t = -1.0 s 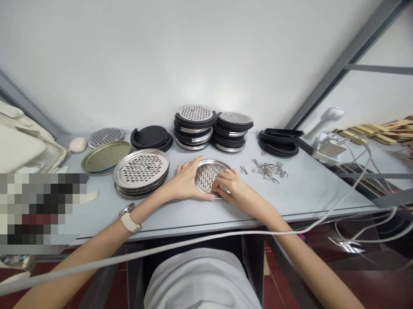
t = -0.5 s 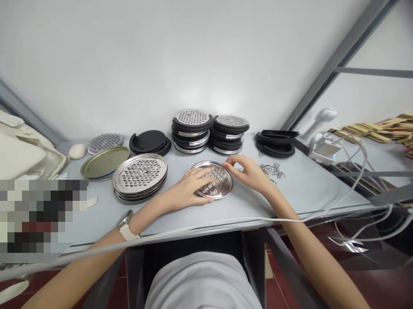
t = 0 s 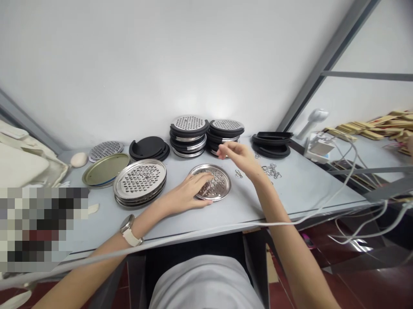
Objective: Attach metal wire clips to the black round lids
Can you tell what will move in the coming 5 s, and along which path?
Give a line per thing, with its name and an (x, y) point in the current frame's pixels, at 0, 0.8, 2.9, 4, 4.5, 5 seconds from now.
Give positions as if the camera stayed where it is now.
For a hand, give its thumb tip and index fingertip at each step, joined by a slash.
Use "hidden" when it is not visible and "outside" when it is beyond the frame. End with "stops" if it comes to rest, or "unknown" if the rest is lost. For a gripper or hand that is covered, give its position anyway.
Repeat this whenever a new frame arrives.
perforated silver metal cover: (139, 179) (139, 179) (139, 179) (145, 159) (199, 158) (214, 183)
left hand: (213, 204)/(217, 178) (210, 202)/(207, 198) (183, 183)/(181, 183) (143, 170)/(136, 172) (182, 152)/(180, 161) (194, 167)/(196, 176)
right hand: (223, 148)/(221, 157) (213, 160)/(218, 167) (265, 131)/(265, 140) (249, 143)/(256, 150) (285, 130)/(283, 130) (286, 129)/(290, 133)

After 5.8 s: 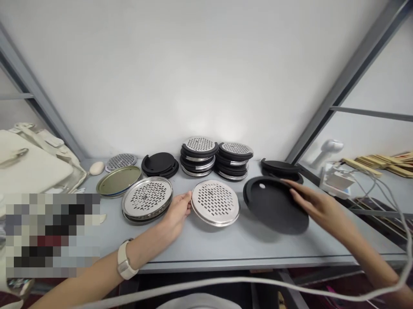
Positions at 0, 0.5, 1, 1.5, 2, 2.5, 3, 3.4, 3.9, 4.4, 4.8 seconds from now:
round metal spiked tray: (218, 205) (218, 205) (218, 205) (215, 201) (206, 199) (207, 201) (205, 201) (205, 201) (206, 203) (229, 184) (284, 198)
perforated silver metal cover: (215, 203) (215, 199) (214, 203) (215, 203) (206, 201) (207, 202) (206, 200) (205, 198) (206, 200) (229, 180) (284, 193)
black round lid: (276, 205) (273, 242) (267, 237) (259, 229) (263, 239) stops
left hand: (198, 191)/(196, 199) (199, 191)/(194, 202) (200, 204)/(194, 198) (202, 208)/(192, 199) (194, 210)/(185, 203) (198, 222)/(186, 200) (198, 218)/(188, 198) (199, 217)/(189, 198) (199, 218)/(190, 202) (192, 210)/(184, 199) (248, 216)/(243, 209)
right hand: (293, 192)/(284, 180) (288, 231)/(277, 216) (275, 226)/(267, 209) (265, 215)/(263, 202) (225, 193)/(220, 183) (214, 194)/(214, 189) (213, 192)/(214, 187) (212, 192)/(213, 187) (212, 189)/(223, 194) (242, 169)/(238, 178) (301, 183)/(286, 189)

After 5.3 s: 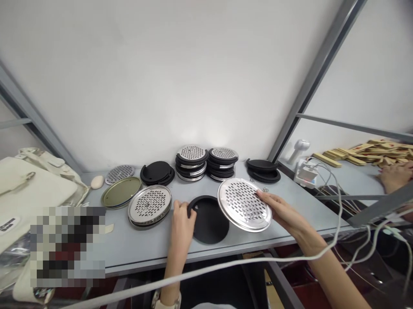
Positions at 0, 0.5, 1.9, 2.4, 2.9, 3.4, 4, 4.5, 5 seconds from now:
round metal spiked tray: (245, 207) (215, 222) (206, 219) (208, 215) hidden hidden hidden hidden hidden
perforated silver metal cover: (245, 203) (215, 217) (204, 214) (207, 211) hidden hidden hidden hidden hidden
black round lid: (208, 220) (191, 215) (198, 220) (199, 217) (213, 200) (203, 211) stops
metal wire clip: hidden hidden hidden hidden hidden hidden (267, 188) (262, 179) (212, 193)
left hand: (191, 208)/(193, 207) (184, 216)/(181, 209) (184, 218)/(183, 211) (182, 225)/(185, 209) (197, 217)/(180, 195) (208, 227)/(193, 200) (206, 227)/(196, 203) stops
right hand: (255, 192)/(247, 198) (225, 213)/(226, 201) (216, 232)/(218, 204) (212, 236)/(215, 206) (226, 196)/(228, 220) (216, 208)/(225, 230) (266, 186)/(271, 192) (261, 179)/(265, 184) (213, 193)/(217, 198)

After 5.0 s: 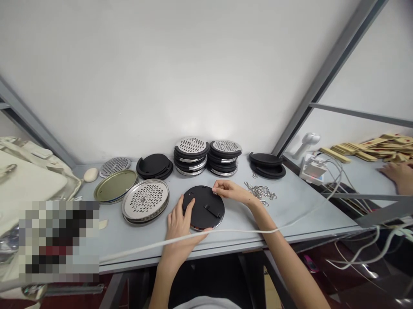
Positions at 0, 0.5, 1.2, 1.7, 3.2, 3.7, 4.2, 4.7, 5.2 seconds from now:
black round lid: (203, 208) (194, 201) (197, 201) (197, 201) (197, 200) (196, 201) (195, 203) (195, 214) (196, 214)
metal wire clip: (212, 189) (214, 191) (212, 191) (213, 193) (211, 199) (214, 190) (214, 192) (212, 193) (208, 192)
left hand: (206, 225)/(194, 199) (202, 214)/(180, 198) (194, 211)/(186, 200) (213, 192)/(213, 192) (207, 197)/(210, 199) (207, 202)/(208, 197) stops
right hand: (213, 189)/(217, 194) (215, 189)/(214, 192) (216, 188)/(215, 189) (218, 193)/(214, 194) (215, 200)/(213, 201) (216, 191)/(218, 194) (215, 194)/(218, 195) (211, 193)/(213, 196) (210, 194)/(208, 193)

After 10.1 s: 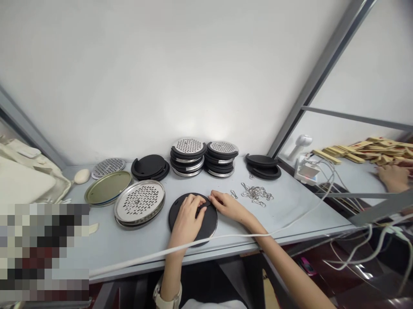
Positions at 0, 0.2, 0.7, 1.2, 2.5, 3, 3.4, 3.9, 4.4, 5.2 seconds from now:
metal wire clip: (209, 198) (208, 199) (209, 200) (209, 204) (210, 207) stops
right hand: (209, 197)/(216, 205) (210, 198)/(215, 206) (209, 198)/(214, 207) (210, 201)/(214, 211) (212, 206)/(211, 213) (212, 208)/(211, 214) (212, 208)/(211, 214) (212, 210)/(212, 215) stops

